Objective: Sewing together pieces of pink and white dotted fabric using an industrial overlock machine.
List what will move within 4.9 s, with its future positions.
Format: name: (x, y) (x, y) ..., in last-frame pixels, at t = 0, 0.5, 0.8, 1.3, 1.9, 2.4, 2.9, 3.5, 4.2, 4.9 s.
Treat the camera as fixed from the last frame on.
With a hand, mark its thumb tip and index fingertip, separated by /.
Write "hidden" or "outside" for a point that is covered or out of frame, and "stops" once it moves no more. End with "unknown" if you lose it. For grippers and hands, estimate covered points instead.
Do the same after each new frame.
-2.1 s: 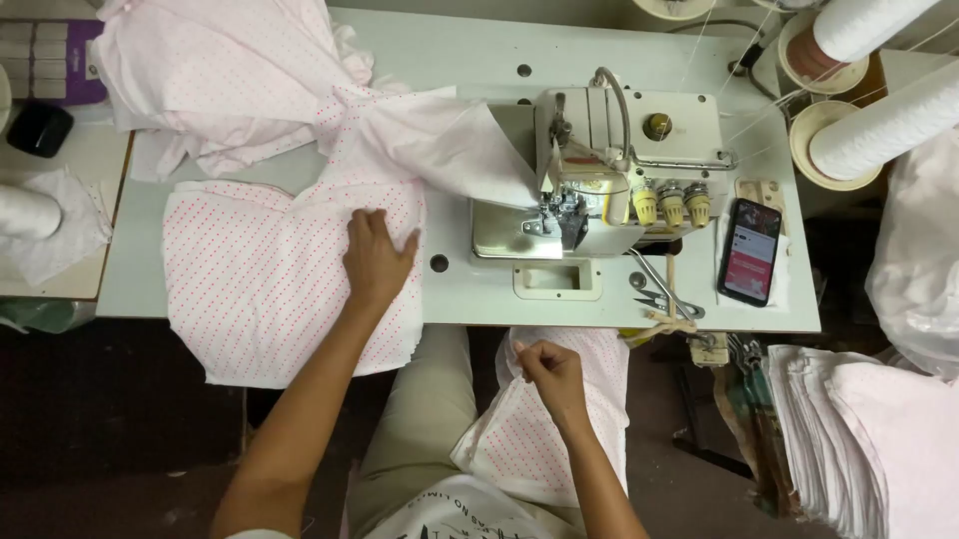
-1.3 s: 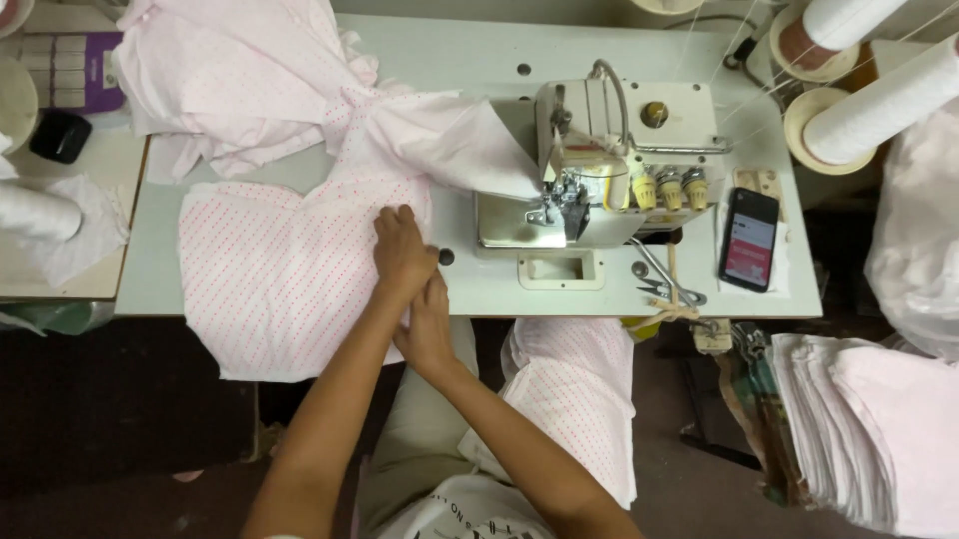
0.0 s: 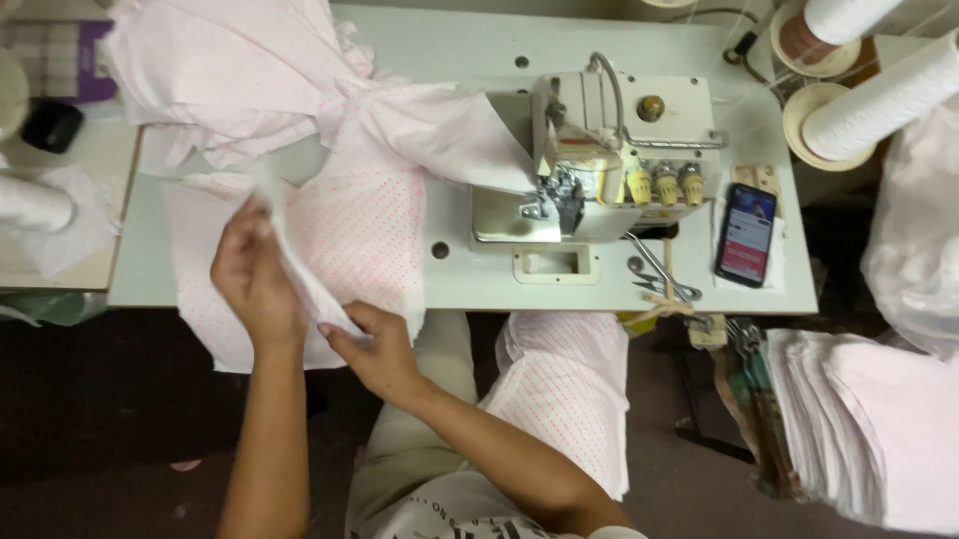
pink dotted fabric panel: (277, 277) (385, 308) (395, 311) (375, 297) (375, 297) (375, 297) (375, 297) (375, 297) (374, 307) (388, 276)
pink dotted fabric panel: (557, 412) (557, 412) (557, 412) (557, 412) (568, 402) (585, 405) (586, 394) (648, 396) (496, 294) (453, 358)
left hand: (263, 224)/(269, 234) (515, 233)/(523, 217) (536, 228)/(523, 182) (485, 437)/(491, 436) (496, 433)/(488, 432) (494, 458)/(498, 424) (568, 364)/(549, 360) (505, 365)/(514, 362) (536, 224)/(522, 209) (262, 246)/(235, 244)
right hand: (324, 330)/(327, 327) (520, 349)/(517, 347) (535, 333)/(536, 333) (593, 408)/(588, 397) (584, 428)/(580, 418) (566, 440)/(567, 429) (586, 423)/(603, 400) (615, 495)/(608, 486) (537, 300)/(541, 294) (625, 354)/(622, 340)

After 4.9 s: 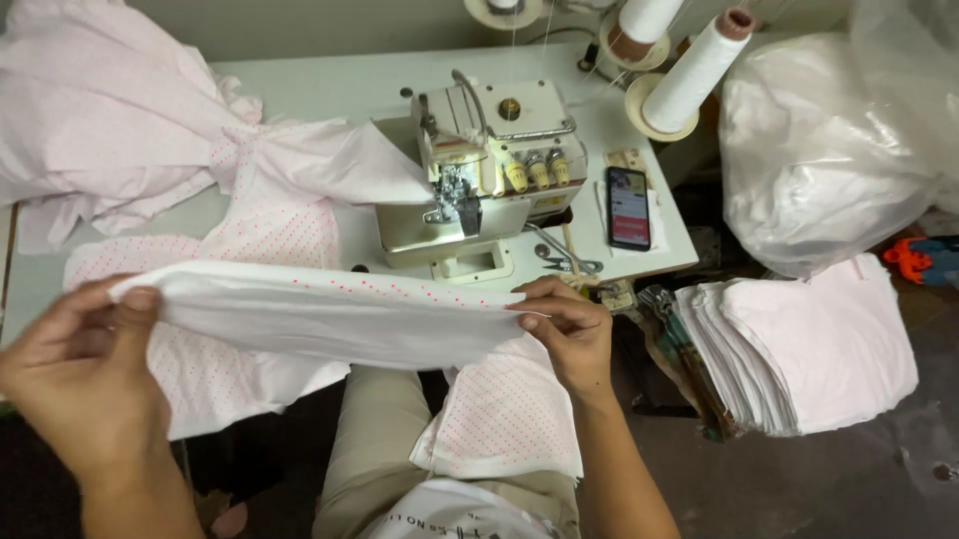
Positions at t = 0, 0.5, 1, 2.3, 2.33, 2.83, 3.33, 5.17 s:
pink dotted fabric panel: (307, 307) (356, 305) (336, 319) (344, 328) (345, 327) (363, 296) (350, 275) (300, 148)
pink dotted fabric panel: (337, 326) (415, 312) (358, 320) (400, 289) (401, 289) (404, 283) (369, 269) (349, 148)
left hand: (152, 281)/(121, 283) (260, 281)/(240, 267) (149, 238)/(143, 243) (460, 232)/(455, 211) (459, 231)/(454, 211) (399, 248)/(369, 222) (437, 246)/(420, 210) (319, 246)/(305, 246)
right hand: (518, 316)/(515, 305) (557, 288)/(584, 261) (532, 384)/(556, 363) (481, 260)/(485, 256) (482, 260)/(486, 255) (455, 243)/(464, 241) (454, 311)/(453, 318) (469, 427)/(458, 423)

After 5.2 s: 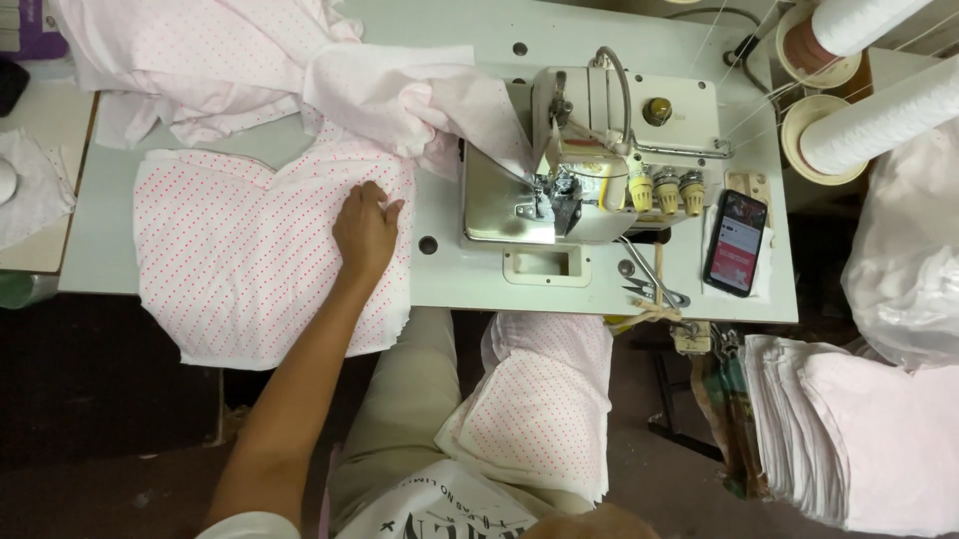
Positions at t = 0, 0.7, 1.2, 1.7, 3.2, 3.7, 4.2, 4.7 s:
pink dotted fabric panel: (270, 255) (263, 283) (386, 291) (390, 278) (390, 278) (382, 276) (420, 310) (430, 333)
pink dotted fabric panel: (532, 422) (532, 422) (532, 422) (521, 412) (455, 377) (478, 276) (483, 353) (465, 356)
left hand: (396, 206)/(382, 202) (399, 194)/(401, 198) (521, 232)/(525, 198) (503, 363)/(508, 356) (509, 237)/(497, 235) (525, 212)/(511, 205) (405, 271)/(408, 259) (360, 270)/(358, 260)
right hand: outside/(568, 537) (398, 309)/(398, 297) (517, 340)/(509, 342) (559, 378)/(550, 373) (557, 439)/(548, 425) (528, 298)/(534, 285) (600, 386)/(601, 373) (568, 432)/(590, 418)

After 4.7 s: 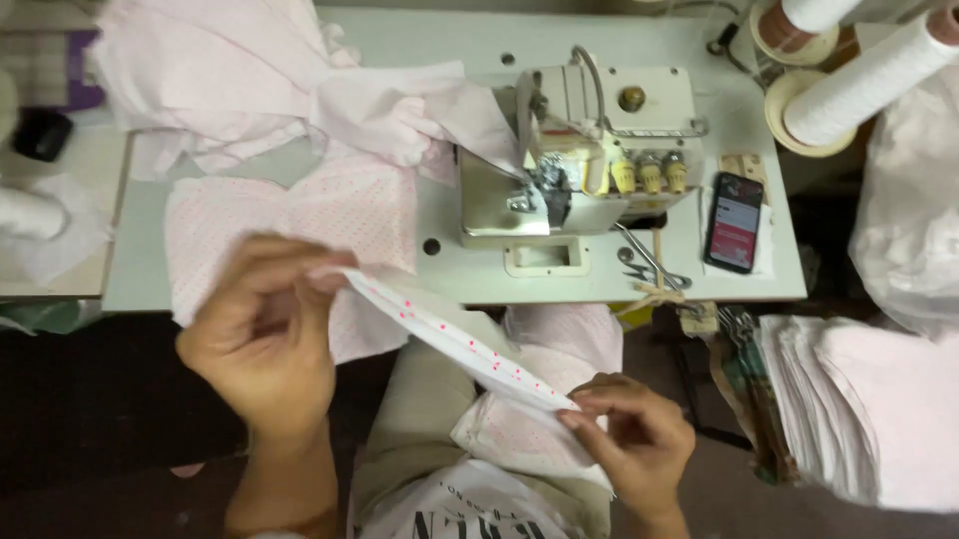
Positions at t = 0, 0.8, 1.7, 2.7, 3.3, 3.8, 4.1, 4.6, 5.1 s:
pink dotted fabric panel: (405, 112) (405, 112) (405, 112) (405, 112) (311, 81) hidden hidden hidden hidden
pink dotted fabric panel: (457, 117) (457, 117) (457, 117) (457, 117) (325, 89) hidden hidden hidden hidden
pink dotted fabric panel: (427, 329) (398, 292) (442, 278) (433, 186) (394, 87) (397, 118) stops
pink dotted fabric panel: (457, 344) (459, 268) (479, 264) (466, 178) (424, 108) (452, 121) stops
pink dotted fabric panel: (292, 225) (292, 225) (292, 225) (292, 225) (292, 225) (282, 272) (278, 269) (374, 287) (405, 283)
left hand: (351, 265)/(349, 257) (529, 245)/(535, 232) (450, 267)/(428, 233) (471, 146)/(443, 115) (384, 102)/(373, 88) (397, 237)/(391, 232) (331, 237)/(330, 242) (487, 221)/(492, 208) (505, 280)/(504, 266)
right hand: (562, 412)/(581, 397) (525, 285)/(525, 284) (528, 254)/(526, 257) (532, 235)/(530, 264) (529, 280)/(539, 313) (484, 287)/(490, 312) (368, 302)/(375, 273) (481, 327)/(480, 322) (546, 352)/(544, 352)

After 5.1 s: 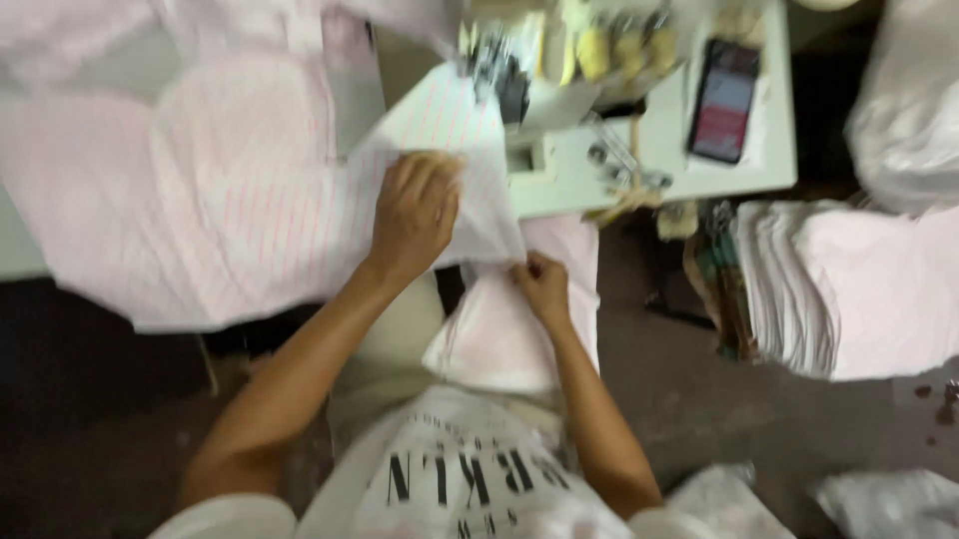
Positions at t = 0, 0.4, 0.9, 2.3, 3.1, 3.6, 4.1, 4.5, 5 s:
pink dotted fabric panel: (330, 210) (337, 217) (337, 217) (352, 249) (372, 223) (346, 195) (381, 175) (372, 145) (350, 87)
pink dotted fabric panel: (502, 337) (506, 323) (554, 287) (420, 267) (427, 227) (410, 176) (435, 159) (419, 129) (395, 71)
left hand: (462, 188)/(460, 170) (453, 352)/(449, 354) (562, 252)/(564, 245) (375, 183)/(374, 171) (411, 56)/(415, 47) (483, 133)/(485, 107) (439, 55)/(430, 17) (321, 121)/(296, 56) (459, 57)/outside
right hand: (516, 259)/(514, 258) (537, 308)/(534, 310) (621, 305)/(621, 297) (514, 283)/(517, 273) (512, 265)/(530, 249) (499, 184)/(498, 181) (483, 196)/(487, 195) (488, 165)/(491, 167) (491, 144)/(489, 160)

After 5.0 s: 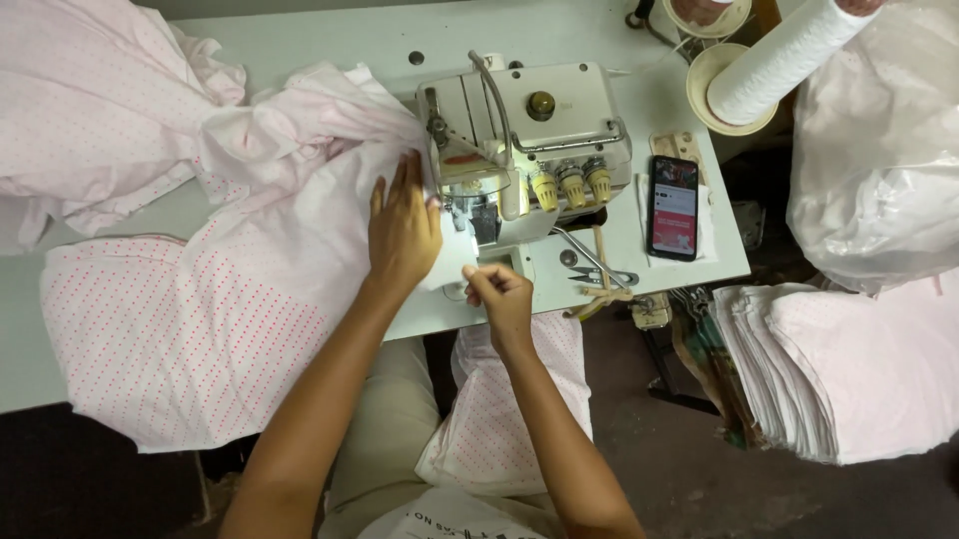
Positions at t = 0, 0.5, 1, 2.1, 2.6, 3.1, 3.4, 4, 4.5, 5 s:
pink dotted fabric panel: (345, 232) (322, 213) (318, 193) (287, 143) stops
pink dotted fabric panel: (382, 217) (377, 178) (379, 177) (357, 136) stops
pink dotted fabric panel: (172, 337) (172, 337) (172, 337) (152, 370) (260, 361) (340, 342) stops
pink dotted fabric panel: (491, 427) (491, 427) (491, 427) (491, 427) (491, 427) (491, 427) (506, 428) (554, 408) (426, 521) (410, 341)
left hand: (434, 202)/(414, 157) (367, 177)/(337, 157) (354, 235)/(366, 263) (198, 316)/(202, 311) (414, 265)/(418, 253) (445, 279)/(439, 249) (442, 456)/(453, 453) (532, 367)/(538, 366) (356, 379)/(356, 378) (449, 237)/(433, 219)
right hand: (465, 267)/(465, 280) (483, 265)/(480, 288) (482, 276)/(483, 300) (284, 364)/(284, 342) (436, 364)/(432, 359) (494, 364)/(495, 363) (527, 395)/(522, 391) (607, 420)/(608, 412) outside/(488, 534) (468, 330)/(471, 323)

